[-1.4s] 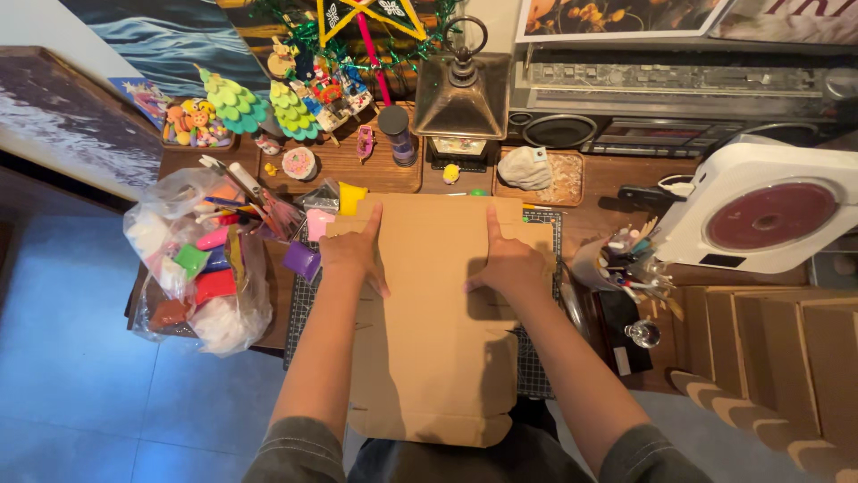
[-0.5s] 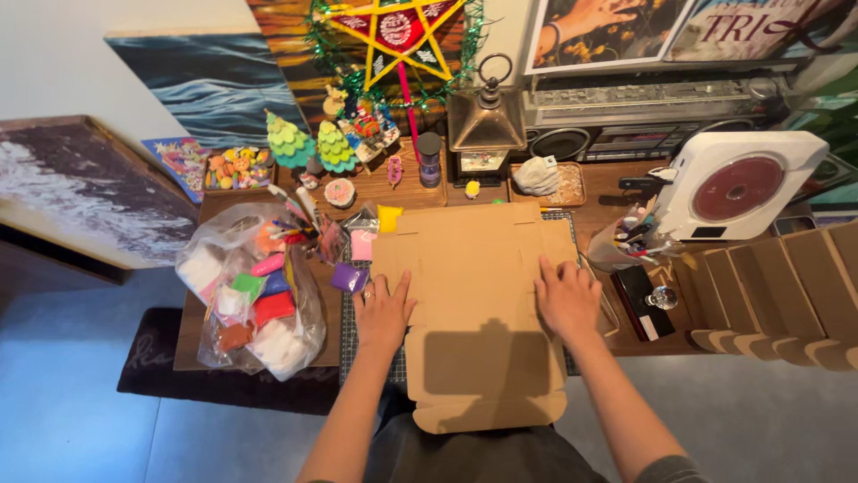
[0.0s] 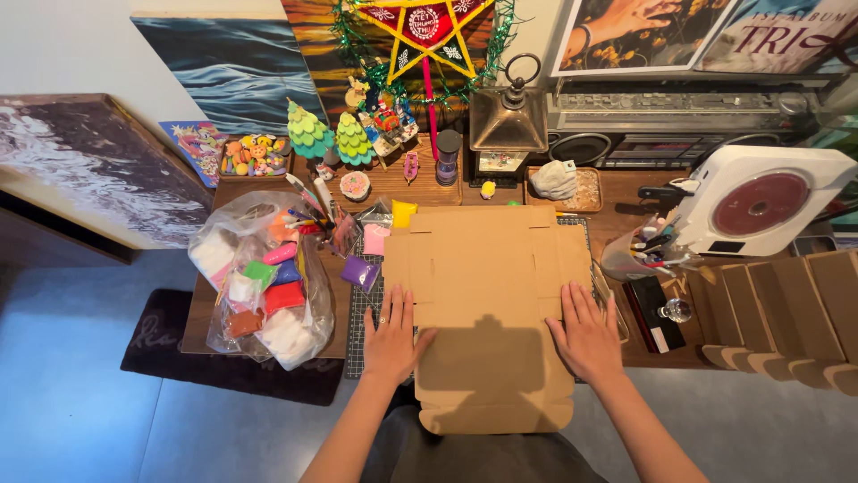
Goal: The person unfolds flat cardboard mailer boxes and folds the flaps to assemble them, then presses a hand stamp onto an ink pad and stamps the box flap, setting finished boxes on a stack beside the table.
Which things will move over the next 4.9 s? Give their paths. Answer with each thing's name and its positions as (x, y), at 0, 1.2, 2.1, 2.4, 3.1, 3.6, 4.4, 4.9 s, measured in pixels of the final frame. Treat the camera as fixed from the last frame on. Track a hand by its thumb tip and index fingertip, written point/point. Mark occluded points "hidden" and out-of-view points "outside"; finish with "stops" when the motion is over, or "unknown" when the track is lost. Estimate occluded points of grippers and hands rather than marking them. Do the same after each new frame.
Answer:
left hand: (433, 329)/(405, 289) (407, 295)/(401, 234) (413, 284)/(388, 260) (415, 270)/(407, 261) (406, 278)/(379, 282) (422, 285)/(398, 282) (464, 287)/(460, 252) (427, 306)/(416, 269)
right hand: (550, 319)/(568, 284) (552, 293)/(556, 228) (556, 262)/(587, 240) (549, 265)/(556, 243) (559, 267)/(600, 257) (561, 286)/(592, 278) (523, 295)/(523, 262) (561, 287)/(584, 273)

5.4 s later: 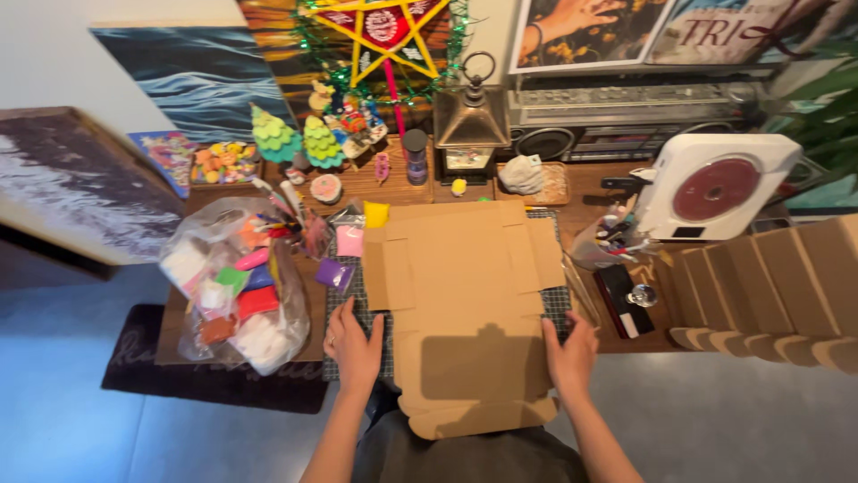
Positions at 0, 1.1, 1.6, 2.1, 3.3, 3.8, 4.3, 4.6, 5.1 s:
left hand: (381, 313)/(350, 293) (424, 289)/(432, 210) (426, 286)/(440, 226) (427, 297)/(439, 245) (427, 290)/(409, 243) (426, 290)/(397, 243) (431, 291)/(397, 245) (431, 290)/(402, 244) (429, 280)/(400, 235)
right hand: (542, 316)/(569, 306) (491, 270)/(474, 208) (492, 273)/(474, 221) (491, 275)/(477, 240) (491, 269)/(500, 233) (491, 270)/(505, 231) (492, 268)/(506, 229) (492, 268)/(507, 224) (489, 270)/(500, 213)

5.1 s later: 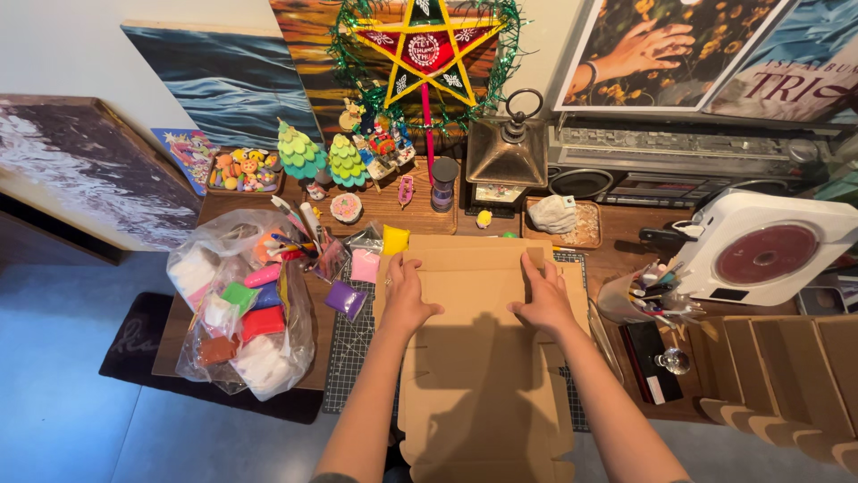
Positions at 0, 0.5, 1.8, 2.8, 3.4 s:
flat brown cardboard mailer box blank: (479, 345) (483, 349) (495, 365) (473, 305) (473, 334)
left hand: (443, 311)/(417, 261) (432, 311)/(442, 260) (461, 275)/(456, 250) (425, 471)/(425, 434) (483, 409)/(485, 334)
right hand: (507, 308)/(524, 249) (508, 306)/(521, 252) (567, 439)/(575, 435) (544, 331)/(542, 307) (513, 298)/(537, 256)

